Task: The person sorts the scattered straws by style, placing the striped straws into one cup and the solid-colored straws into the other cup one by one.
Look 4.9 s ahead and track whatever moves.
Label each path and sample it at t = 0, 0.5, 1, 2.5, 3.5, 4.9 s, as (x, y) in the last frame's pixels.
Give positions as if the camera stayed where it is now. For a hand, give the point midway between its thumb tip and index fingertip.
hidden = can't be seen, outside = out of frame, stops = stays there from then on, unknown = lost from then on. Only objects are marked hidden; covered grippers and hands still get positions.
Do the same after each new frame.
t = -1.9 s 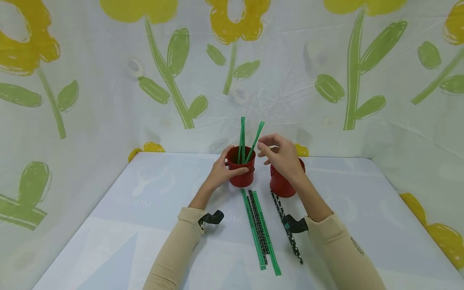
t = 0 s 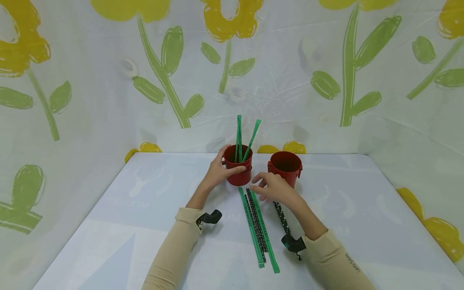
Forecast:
green wrapped straw: (264, 230) (265, 230) (265, 230) (267, 229) (263, 217) (259, 178)
right hand: (250, 188) (253, 202) (254, 204) (252, 202) (252, 189) (259, 160)

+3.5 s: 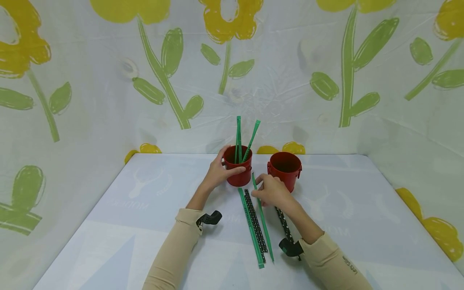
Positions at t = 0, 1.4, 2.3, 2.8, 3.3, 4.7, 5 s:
green wrapped straw: (263, 217) (259, 179) (261, 128) (252, 132) (247, 138) (249, 143) (249, 142)
right hand: (252, 190) (259, 160) (263, 113) (254, 118) (247, 127) (246, 134) (247, 137)

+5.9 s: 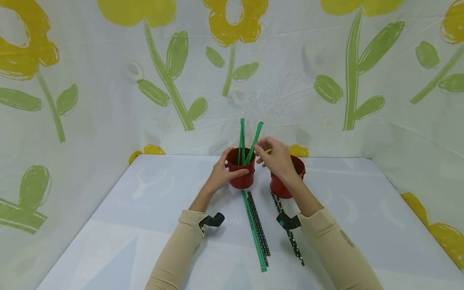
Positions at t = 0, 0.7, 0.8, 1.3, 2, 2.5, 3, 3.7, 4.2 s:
black dotted straw: (258, 231) (258, 231) (258, 231) (258, 231) (258, 231) (258, 231) (267, 232) (271, 231) (271, 231)
black dotted straw: (258, 225) (258, 225) (258, 225) (258, 225) (258, 225) (258, 225) (267, 227) stops
black dotted straw: (260, 224) (260, 224) (260, 224) (260, 224) (260, 224) (260, 224) (271, 227) (281, 228) (281, 228)
right hand: (254, 147) (253, 161) (253, 165) (253, 174) (243, 190) (240, 204) (243, 210) (245, 213) (246, 215)

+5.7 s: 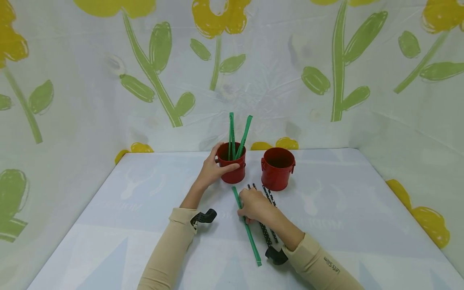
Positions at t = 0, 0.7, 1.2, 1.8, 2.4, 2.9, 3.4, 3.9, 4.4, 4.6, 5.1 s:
green wrapped straw: (246, 226) (247, 227) (247, 223) (254, 211) (253, 191) (252, 176) (252, 156) (251, 121) (248, 119) (243, 129) (239, 131)
right hand: (237, 211) (237, 208) (238, 204) (246, 191) (250, 175) (249, 166) (249, 148) (248, 116) (246, 113) (242, 121) (237, 127)

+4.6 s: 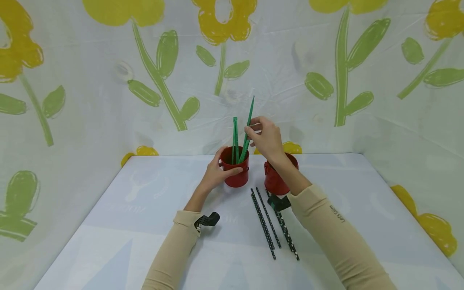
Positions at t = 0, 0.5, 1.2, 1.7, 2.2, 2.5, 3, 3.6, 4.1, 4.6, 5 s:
green wrapped straw: (247, 133) (243, 135) (239, 144) (242, 143) stops
left hand: (233, 157) (233, 157) (233, 157) (233, 156) (233, 157) (232, 156) (232, 157) (232, 157) (239, 153) (252, 172) (252, 204)
right hand: (245, 125) (241, 131) (239, 133) (242, 132) (245, 137) (248, 144) (261, 152) (273, 160) (278, 159) (282, 157) (282, 157)

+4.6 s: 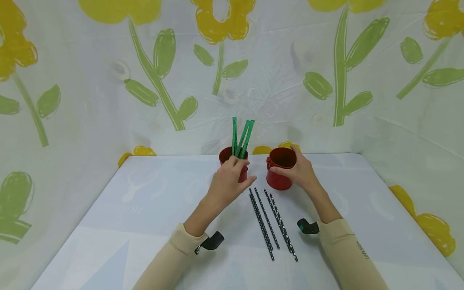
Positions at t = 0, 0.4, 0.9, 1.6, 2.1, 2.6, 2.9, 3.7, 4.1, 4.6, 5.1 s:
black dotted straw: (262, 225) (262, 225) (264, 225) (261, 227) (243, 228) (240, 228) (239, 228) (247, 226) (251, 222) (259, 202) (261, 186)
left hand: (251, 172) (251, 205) (253, 208) (253, 208) (250, 208) (249, 207) (248, 207) (254, 204) (256, 200) (262, 182) (262, 167)

